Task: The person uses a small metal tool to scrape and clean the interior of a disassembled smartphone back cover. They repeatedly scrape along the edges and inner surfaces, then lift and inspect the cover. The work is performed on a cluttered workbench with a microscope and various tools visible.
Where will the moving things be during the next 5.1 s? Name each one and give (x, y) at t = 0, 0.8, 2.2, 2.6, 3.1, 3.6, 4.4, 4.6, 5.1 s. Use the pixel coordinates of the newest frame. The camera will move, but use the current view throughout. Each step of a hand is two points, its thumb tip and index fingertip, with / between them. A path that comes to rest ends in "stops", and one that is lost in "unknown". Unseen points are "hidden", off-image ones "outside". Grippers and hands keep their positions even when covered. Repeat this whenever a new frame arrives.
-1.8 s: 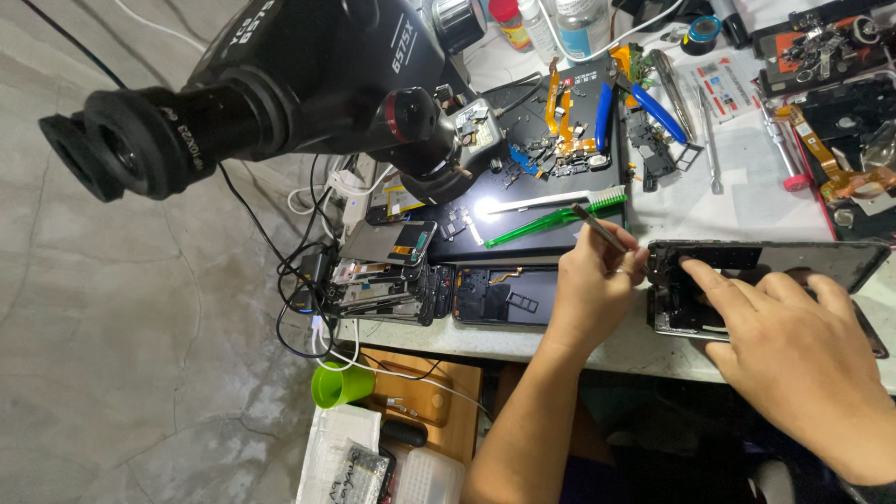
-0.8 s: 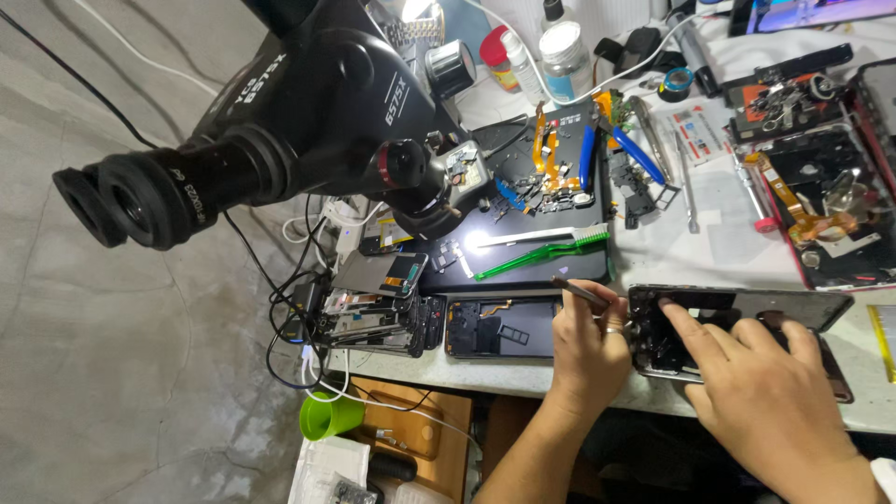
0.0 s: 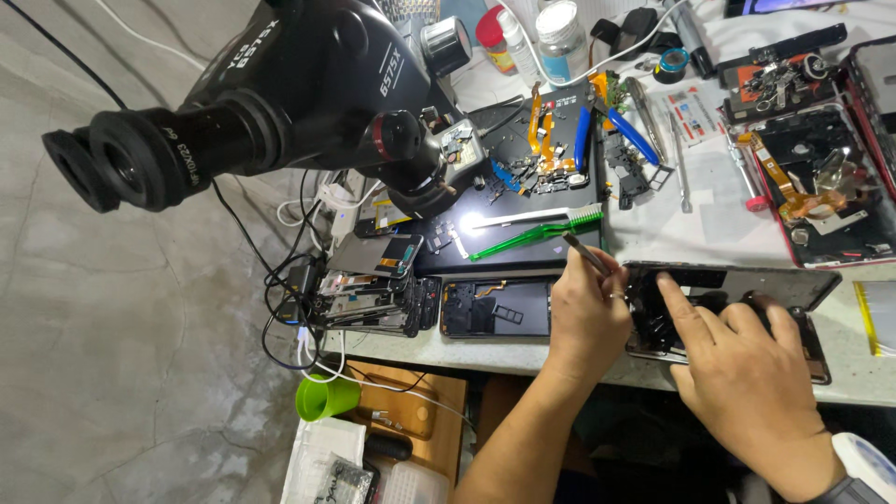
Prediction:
slim metal scraper tool: (591, 260) (590, 239) (628, 384) (634, 378) (629, 378) (645, 407) (634, 245) (634, 240) (666, 259)
hinged phone cover and frame: (728, 311) (722, 305) (714, 328) (715, 308) (727, 306) (730, 309) (716, 317) stops
left hand: (621, 271)/(608, 263) (620, 258)/(606, 254) (662, 361)/(651, 356) (664, 360)/(651, 355) (661, 362)/(650, 356) (658, 379)/(661, 372) (658, 263)/(640, 247) (658, 259)/(642, 251) (667, 269)/(654, 261)
right hand: (676, 367)/(662, 278) (672, 368)/(656, 290) (756, 303)/(761, 291) (742, 254)/(753, 256) (747, 232)/(750, 239) (749, 232)/(757, 241) (742, 250)/(756, 255) stops

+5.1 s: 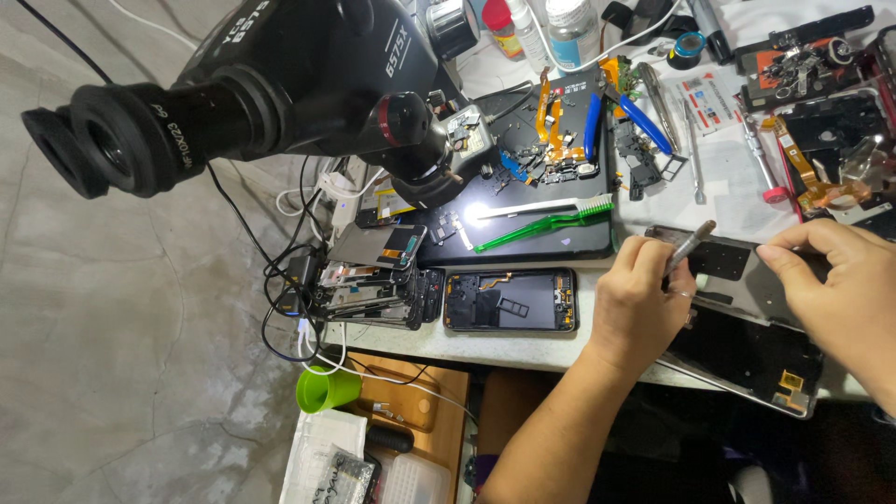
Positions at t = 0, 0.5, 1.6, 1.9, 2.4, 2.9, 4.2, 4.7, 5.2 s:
slim metal scraper tool: (685, 251) (728, 289) (733, 317) (730, 320) (700, 331) (703, 317) (598, 306) (689, 302) (715, 303)
hinged phone cover and frame: (731, 311) (733, 310) (738, 309) (737, 311) (749, 293) (746, 292) (749, 300) (739, 309) (761, 309)
black screen fragment: hidden hidden hidden hidden hidden hidden (680, 297) (787, 290) outside
left hand: (686, 261)/(672, 253) (683, 281)/(698, 278) (688, 301)/(720, 275) (691, 300)/(707, 297) (670, 309)/(688, 305) (687, 333)/(720, 316) (651, 301)/(635, 304) (700, 314)/(689, 258) (708, 324)/(699, 258)
right hand: (764, 248)/(777, 250) (744, 252)/(759, 250) (752, 260)/(769, 254) (742, 264)/(766, 255) (761, 243)/(782, 247) (763, 244)/(787, 243) (673, 325)/(682, 280) (761, 304)/(751, 294) (854, 193)/(874, 176)

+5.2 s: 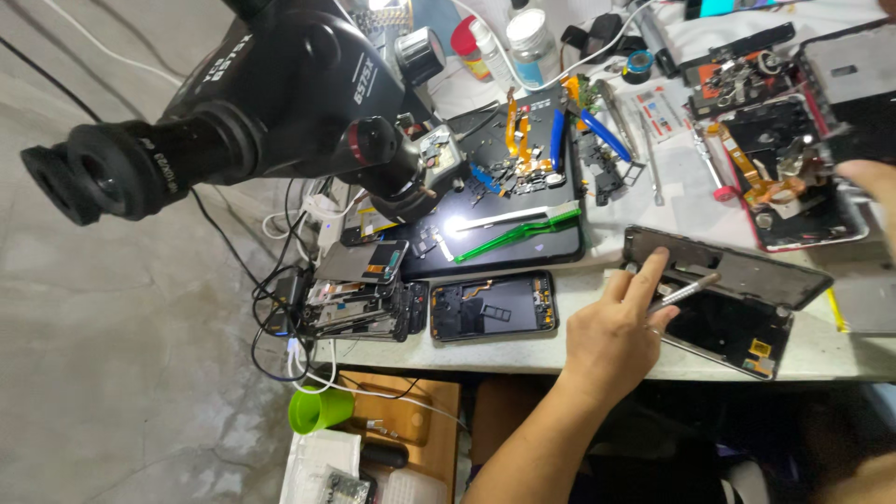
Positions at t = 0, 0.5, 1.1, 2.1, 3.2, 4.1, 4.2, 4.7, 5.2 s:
slim metal scraper tool: (680, 294) (687, 292) (674, 289) (583, 300) (570, 292) (628, 340) (640, 338) (709, 323) (714, 315)
hinged phone cover and frame: (721, 297) (723, 293) (717, 297) (685, 281) (694, 294) (725, 293) (727, 287) (717, 275) (702, 280)
black screen fragment: (860, 146) (775, 126) (758, 137) stops
left hand: (677, 315)/(661, 252) (679, 309)/(666, 248) (669, 308)/(649, 250) (624, 305)/(621, 307) (612, 301)/(623, 296) (656, 324)/(649, 308) (666, 324)/(651, 294) (692, 281)/(670, 269) (679, 293)/(662, 248)
right hand: (805, 187)/(823, 170) (769, 160)/(796, 140) (759, 276)/(755, 263) (737, 314)/(768, 264) (766, 315)/(752, 270) (784, 253)/(786, 200) (785, 247)/(782, 205) (727, 281)/(732, 222) (705, 297)/(710, 220)

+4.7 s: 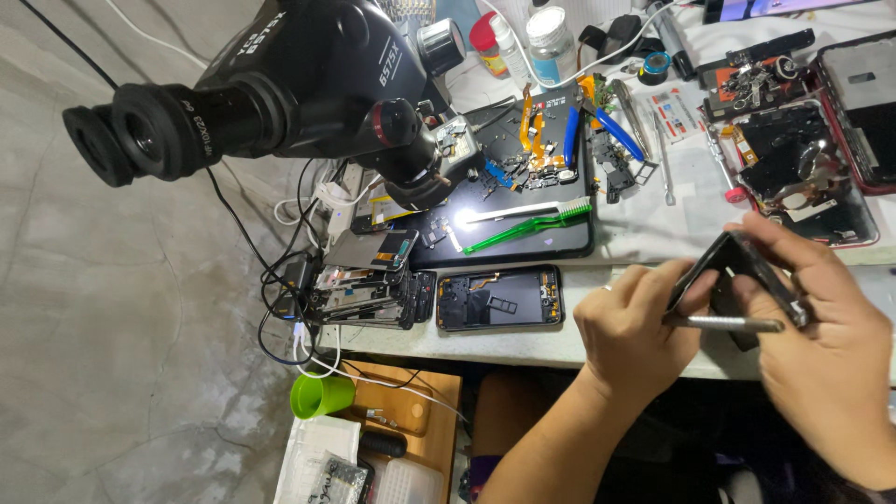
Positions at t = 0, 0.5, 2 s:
slim metal scraper tool: (721, 323) (727, 316) (703, 276)
hinged phone cover and frame: (731, 277) (715, 281) (694, 316)
left hand: (706, 282)/(684, 269) (692, 293)/(677, 248) (669, 293)/(662, 283)
right hand: (741, 283)/(749, 225) (717, 299)/(727, 222) (695, 310)/(691, 268)

